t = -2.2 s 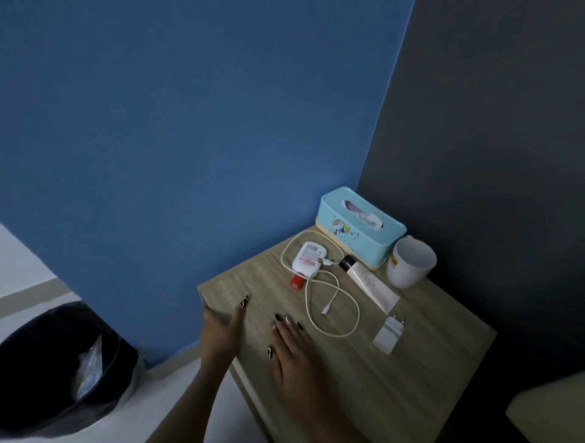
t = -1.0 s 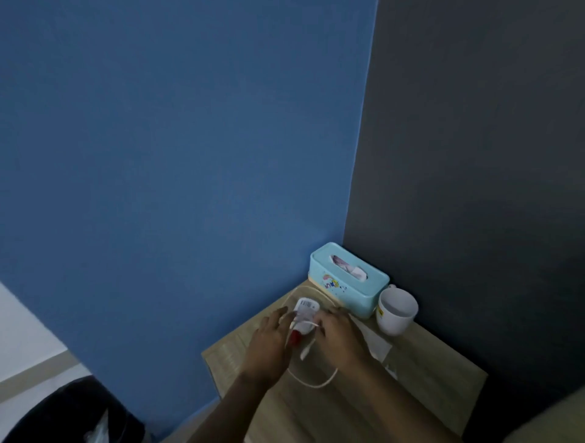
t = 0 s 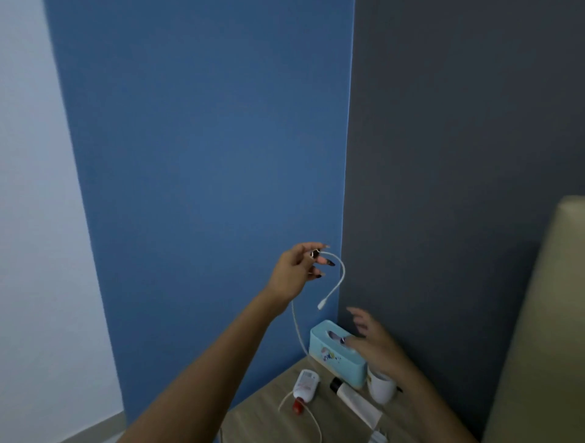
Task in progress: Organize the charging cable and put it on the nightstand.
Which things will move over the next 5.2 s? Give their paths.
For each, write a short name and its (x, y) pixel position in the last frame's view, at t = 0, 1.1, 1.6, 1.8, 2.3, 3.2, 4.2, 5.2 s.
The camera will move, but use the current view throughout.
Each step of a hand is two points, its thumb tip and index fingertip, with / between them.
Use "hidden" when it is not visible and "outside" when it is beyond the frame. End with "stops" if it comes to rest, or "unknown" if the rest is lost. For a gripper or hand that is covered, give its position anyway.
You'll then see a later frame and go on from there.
white charging cable: (315, 274) (310, 300) (286, 311) (280, 306) (295, 337) (247, 276) (216, 253) (198, 272)
left hand: (310, 255)/(321, 249) (297, 326)/(293, 328) (292, 289)/(302, 294) (290, 290)/(298, 299) (299, 322)/(299, 336) (257, 242)/(252, 249) (215, 204)/(206, 208) (193, 224)/(199, 240)
right hand: (342, 339)/(342, 316) (321, 297)/(327, 303) (279, 282)/(283, 295) (283, 312)/(284, 312) (294, 329)/(311, 341) (247, 312)/(274, 336) (220, 311)/(217, 329) (211, 336)/(204, 355)

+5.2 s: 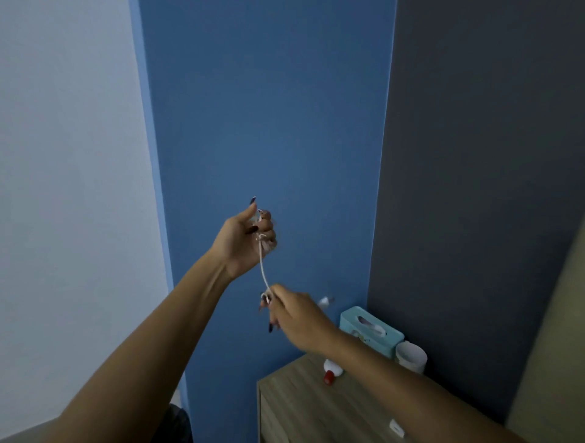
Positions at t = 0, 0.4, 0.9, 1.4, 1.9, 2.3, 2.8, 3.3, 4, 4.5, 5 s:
white charging cable: (262, 242) (304, 281) (298, 251) (290, 255) (295, 254) (290, 248) (296, 248) (302, 243) (317, 247) (320, 244) (325, 234)
left hand: (259, 203)/(265, 216) (311, 252)/(295, 270) (295, 232)/(296, 260) (286, 215)/(271, 250) (296, 215)/(305, 260) (288, 233)/(296, 247) (299, 228)/(305, 247) (308, 224)/(313, 246) (314, 232)/(311, 237) (317, 232)/(320, 230) (320, 218)/(333, 219)
right hand: (270, 295)/(264, 309) (303, 272)/(300, 279) (310, 243)/(308, 230) (294, 267)/(297, 250) (304, 232)/(298, 230) (298, 243)/(307, 231) (296, 257)/(290, 241) (303, 254)/(297, 242) (313, 252)/(314, 241) (321, 248)/(317, 246) (342, 224)/(324, 231)

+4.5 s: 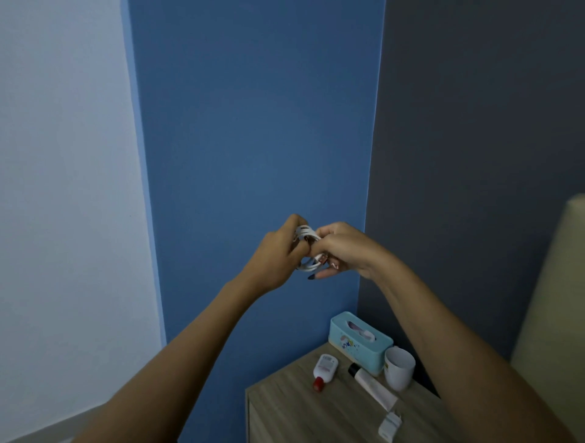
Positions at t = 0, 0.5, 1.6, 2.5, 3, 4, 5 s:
white charging cable: (308, 249) (312, 239) (298, 242) (299, 254) (303, 265) (305, 261) (319, 252)
left hand: (305, 238)/(308, 235) (307, 223)/(320, 225) (294, 229)/(317, 225) (307, 239)/(309, 236) (303, 236)/(307, 242) (300, 239)/(311, 250) (298, 230)/(302, 247)
right hand: (309, 254)/(305, 252) (328, 230)/(311, 236) (312, 230)/(300, 236) (297, 252)/(292, 239) (323, 253)/(315, 251) (312, 246)/(317, 232) (321, 241)/(325, 244)

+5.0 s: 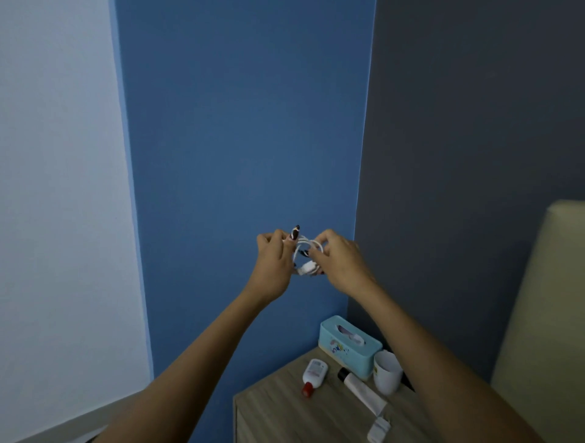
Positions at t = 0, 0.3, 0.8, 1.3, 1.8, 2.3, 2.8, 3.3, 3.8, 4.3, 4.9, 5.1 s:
white charging cable: (308, 257) (310, 260) (314, 261) (298, 263) (307, 257) (318, 273) (346, 286) (433, 352) (439, 386) (437, 432) (429, 431) (429, 433)
white charger plug: (378, 430) (378, 430) (378, 430) (378, 430) (378, 430) (378, 430) (378, 430) (378, 430) (395, 404) (404, 403) (398, 405) (398, 404)
left hand: (287, 235)/(290, 252) (305, 250)/(306, 261) (311, 270)/(312, 249) (289, 267)/(296, 251) (280, 252)/(291, 245) (296, 273)/(303, 271) (314, 294)/(321, 293) (390, 401)/(373, 382) (404, 410)/(395, 395) (411, 408)/(401, 396) (403, 416)/(393, 401) (402, 417)/(391, 401)
right hand: (310, 245)/(314, 248) (323, 249)/(324, 233) (324, 251)/(326, 270) (306, 265)/(308, 266) (317, 258)/(316, 265) (323, 277)/(319, 279) (352, 292)/(352, 290) (437, 357)/(437, 356) (444, 392)/(457, 382) (443, 437)/(452, 436) (434, 438)/(444, 436) (435, 438)/(444, 439)

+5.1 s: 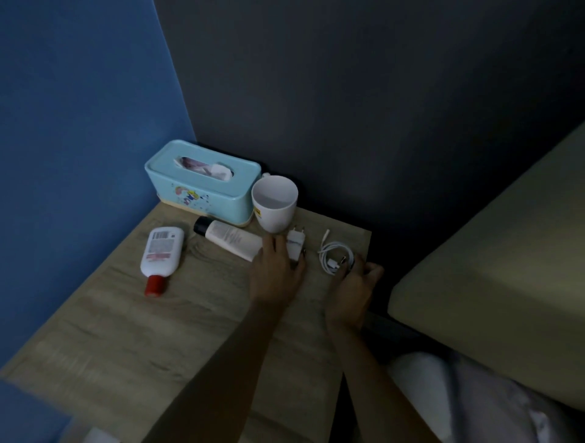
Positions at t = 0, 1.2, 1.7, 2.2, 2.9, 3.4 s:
white bottle with red cap: (162, 256) (162, 256) (165, 250) (150, 263) (134, 259) (150, 229)
pale pink tube with black cap: (232, 239) (232, 239) (222, 237) (207, 238) (191, 253) (199, 221)
left hand: (303, 255)/(286, 240) (149, 315)/(119, 291) (186, 268)/(135, 241) (151, 240)/(133, 229) (154, 262)/(94, 233) (172, 244)/(138, 226)
right hand: (344, 263)/(352, 256) (243, 319)/(259, 287) (237, 262)/(236, 229) (226, 226)/(215, 212) (196, 254)/(216, 199) (191, 250)/(202, 240)

